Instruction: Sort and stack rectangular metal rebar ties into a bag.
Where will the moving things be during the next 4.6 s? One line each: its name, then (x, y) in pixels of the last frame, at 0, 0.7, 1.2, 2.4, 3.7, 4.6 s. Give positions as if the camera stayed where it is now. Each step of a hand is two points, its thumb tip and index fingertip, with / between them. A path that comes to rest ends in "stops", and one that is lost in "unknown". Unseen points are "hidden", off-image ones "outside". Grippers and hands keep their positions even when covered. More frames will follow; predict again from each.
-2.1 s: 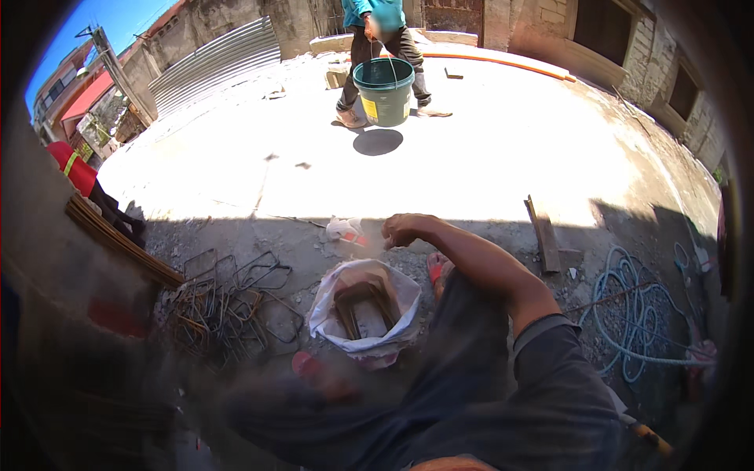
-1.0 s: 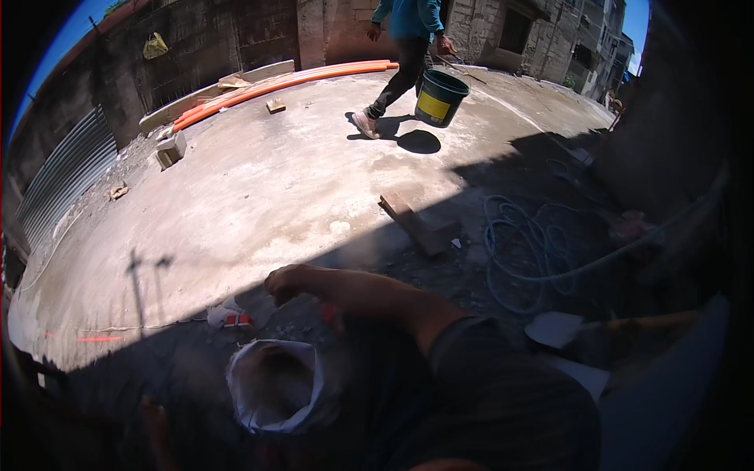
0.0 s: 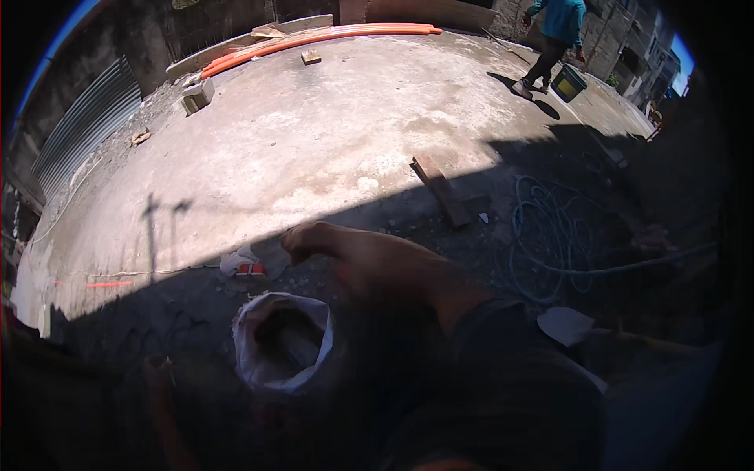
white cigarette: hidden (131, 366) outside outside outside hidden
rusty rectangular rebar tie: hidden hidden hidden (279, 456) (279, 456) (230, 448)
left hand: (179, 354)/(171, 346) (117, 363)/(116, 357) outside outside outside (236, 433)/(233, 428)
right hand: (312, 258)/(312, 249) (245, 283)/(247, 273) (241, 297)/(242, 285) (251, 281)/(256, 272) (261, 278)/(266, 270) (274, 277)/(271, 262)

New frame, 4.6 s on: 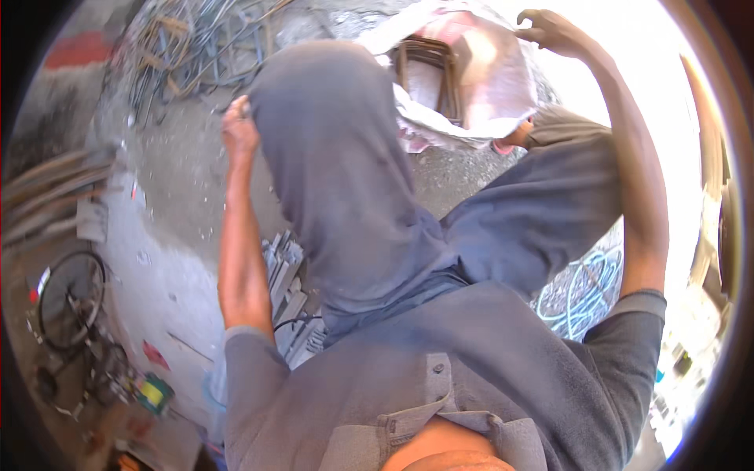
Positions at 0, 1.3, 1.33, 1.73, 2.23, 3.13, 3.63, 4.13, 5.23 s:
white woven sack: (454, 77) (460, 94) (458, 92) (454, 84) (460, 86) (444, 96) stops
rusty rectangular rebar tie: (233, 110) (492, 78) (495, 76) (460, 84) (460, 88) (446, 93) (442, 90) stops
left hand: (256, 99)/(259, 91) (477, 27)/(478, 41) (480, 29)/(482, 43) (443, 36)/(449, 48) (440, 81)/(421, 46) (412, 95)/(405, 82) (419, 94)/(403, 74) (405, 87)/(397, 75) (413, 98)/(403, 88)
right hand: (531, 37)/(532, 26) (521, 67)/(525, 58) (520, 66)/(524, 61) (526, 54)/(519, 54) (521, 61)/(517, 61) (512, 94)/(515, 93) (509, 81)/(508, 79) (513, 82)/(509, 77) (520, 81)/(514, 75)

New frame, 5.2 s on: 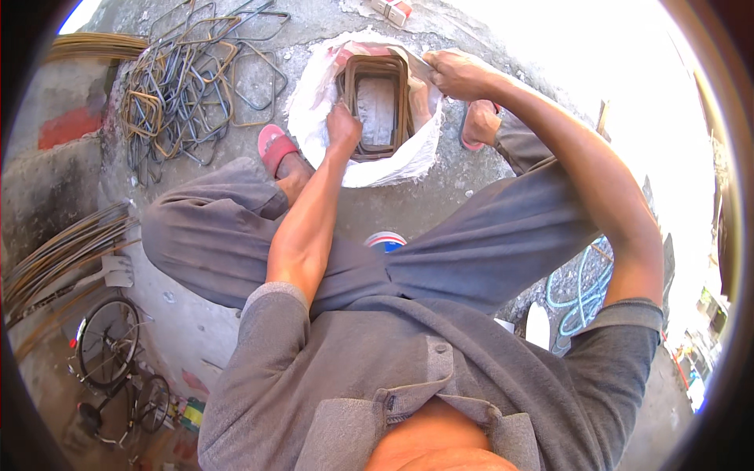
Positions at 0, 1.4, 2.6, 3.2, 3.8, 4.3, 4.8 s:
small bunch of gray and rusty rebar ties: hidden hidden (225, 116) (230, 105) (207, 123) (316, 82) (356, 94)
left hand: (357, 117)/(346, 109) (358, 108)/(341, 105) (246, 111)/(225, 110) (241, 103)/(233, 103) (170, 122)/(175, 118) (288, 49)/(282, 34) (352, 96)/(333, 72)
right hand: (439, 73)/(434, 68) (436, 69)/(428, 58) (449, 73)/(448, 70) (448, 63)/(448, 61) (372, 53)/(369, 5) (348, 58)/(369, 51) (411, 64)/(430, 34)

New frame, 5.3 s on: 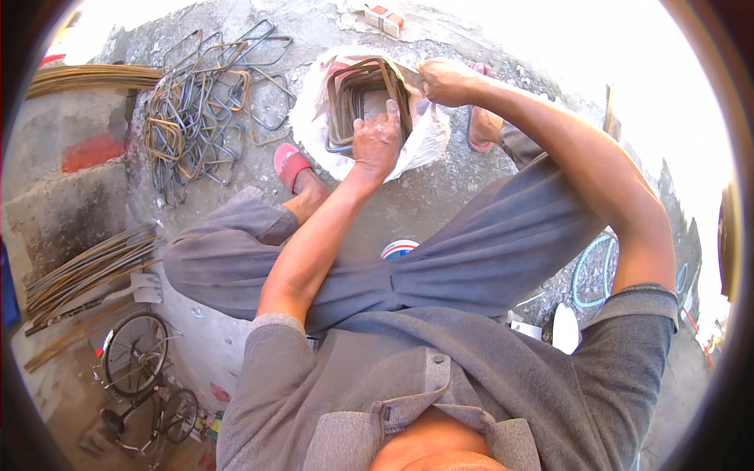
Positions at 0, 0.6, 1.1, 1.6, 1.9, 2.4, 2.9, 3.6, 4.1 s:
pair of rectangular rebar ties: hidden hidden hidden (255, 117) (255, 117) (275, 115) (223, 119) (260, 119) (302, 104)
left hand: (392, 123)/(392, 103) (378, 169)/(377, 154) (288, 75)/(280, 82) (260, 118)/(239, 106) (265, 114)/(239, 103) (270, 126)/(261, 128) (219, 100)/(222, 103) (157, 74)/(214, 43) (186, 93)/(237, 72)
right hand: (433, 90)/(433, 85) (444, 93)/(447, 92) (452, 85)/(446, 77) (445, 88)/(446, 81) (437, 86)/(437, 79) (449, 90)/(450, 83) (440, 82)/(435, 79) outside/(348, 1) (390, 17)/(378, 45)

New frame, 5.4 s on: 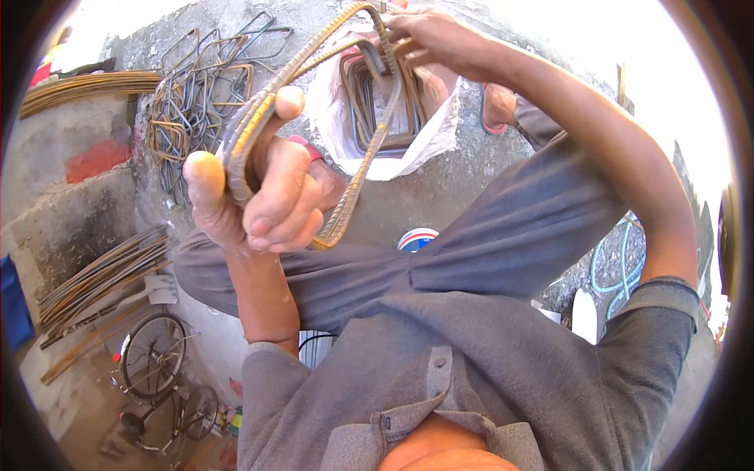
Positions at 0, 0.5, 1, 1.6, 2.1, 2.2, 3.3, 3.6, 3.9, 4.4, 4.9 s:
pair of rectangular rebar ties: (316, 120) (385, 87) (401, 140) (378, 98) (394, 104) (388, 104) (380, 101) stops
thick bunch of rusty rebar ties: hidden hidden hidden hidden hidden hidden (165, 138) (165, 138) (165, 138) (182, 140) (179, 143)
left hand: (204, 143)/(306, 90) (435, 136)/(423, 122) (430, 211)/(419, 183) (414, 119)/(406, 115) (429, 143)/(413, 118) (408, 123)/(371, 98) (350, 74)/(336, 69) (277, 90)/(259, 88) (224, 125)/(201, 125) (204, 139)/(185, 137) (199, 145)/(194, 149)
right hand: (389, 12)/(378, 30) (459, 69)/(457, 68) (466, 70)/(469, 72) (472, 82)/(466, 74) (473, 84)/(466, 81) (472, 79)/(467, 78) (455, 82)/(453, 76) (432, 77)/(442, 75) (429, 76)/(446, 72) (434, 77)/(442, 72) (432, 79)/(446, 77)

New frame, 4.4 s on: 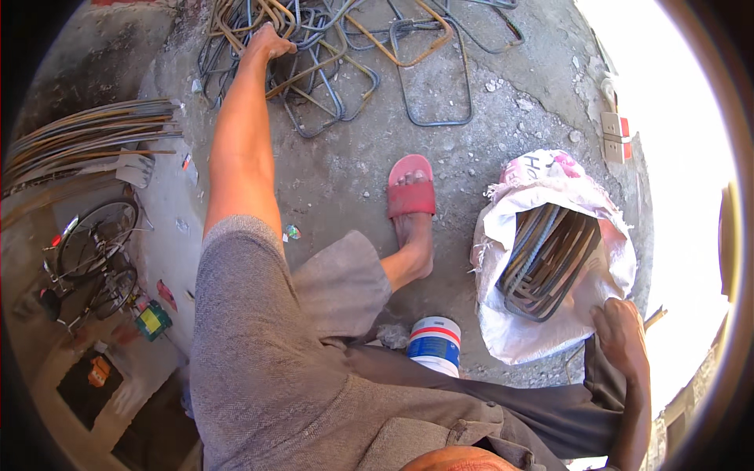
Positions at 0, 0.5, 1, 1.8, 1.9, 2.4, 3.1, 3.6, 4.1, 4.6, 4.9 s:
white woven sack: (554, 257) (551, 262) (541, 249) (553, 269) (561, 300) stops
thick bunch of rusty rebar ties: (269, 33) (280, 72) (361, 350) outside outside outside (133, 336) outside outside outside outside
yellowish rusty rebar tie: hidden hidden (399, 242) (464, 366) (472, 395) (470, 327) (493, 222) (409, 253) (453, 344) (469, 414) (487, 432)
left hand: (294, 46)/(270, 24) (297, 73)/(284, 71) (283, 168)/(284, 145) (346, 443)/(294, 393) outside/(317, 448) outside/(178, 458) (59, 351)/(65, 355) (198, 383)/(230, 355) outside/(468, 436) outside outside
right hand: (599, 315)/(606, 320) (597, 313)/(603, 317) (597, 282)/(599, 281) (610, 272)/(628, 258) (610, 272)/(637, 242) (472, 229)/(494, 198) (489, 129)/(537, 101) (463, 238)/(467, 264) (458, 276)/(454, 272) (450, 361)/(437, 347) (496, 367)/(425, 367)

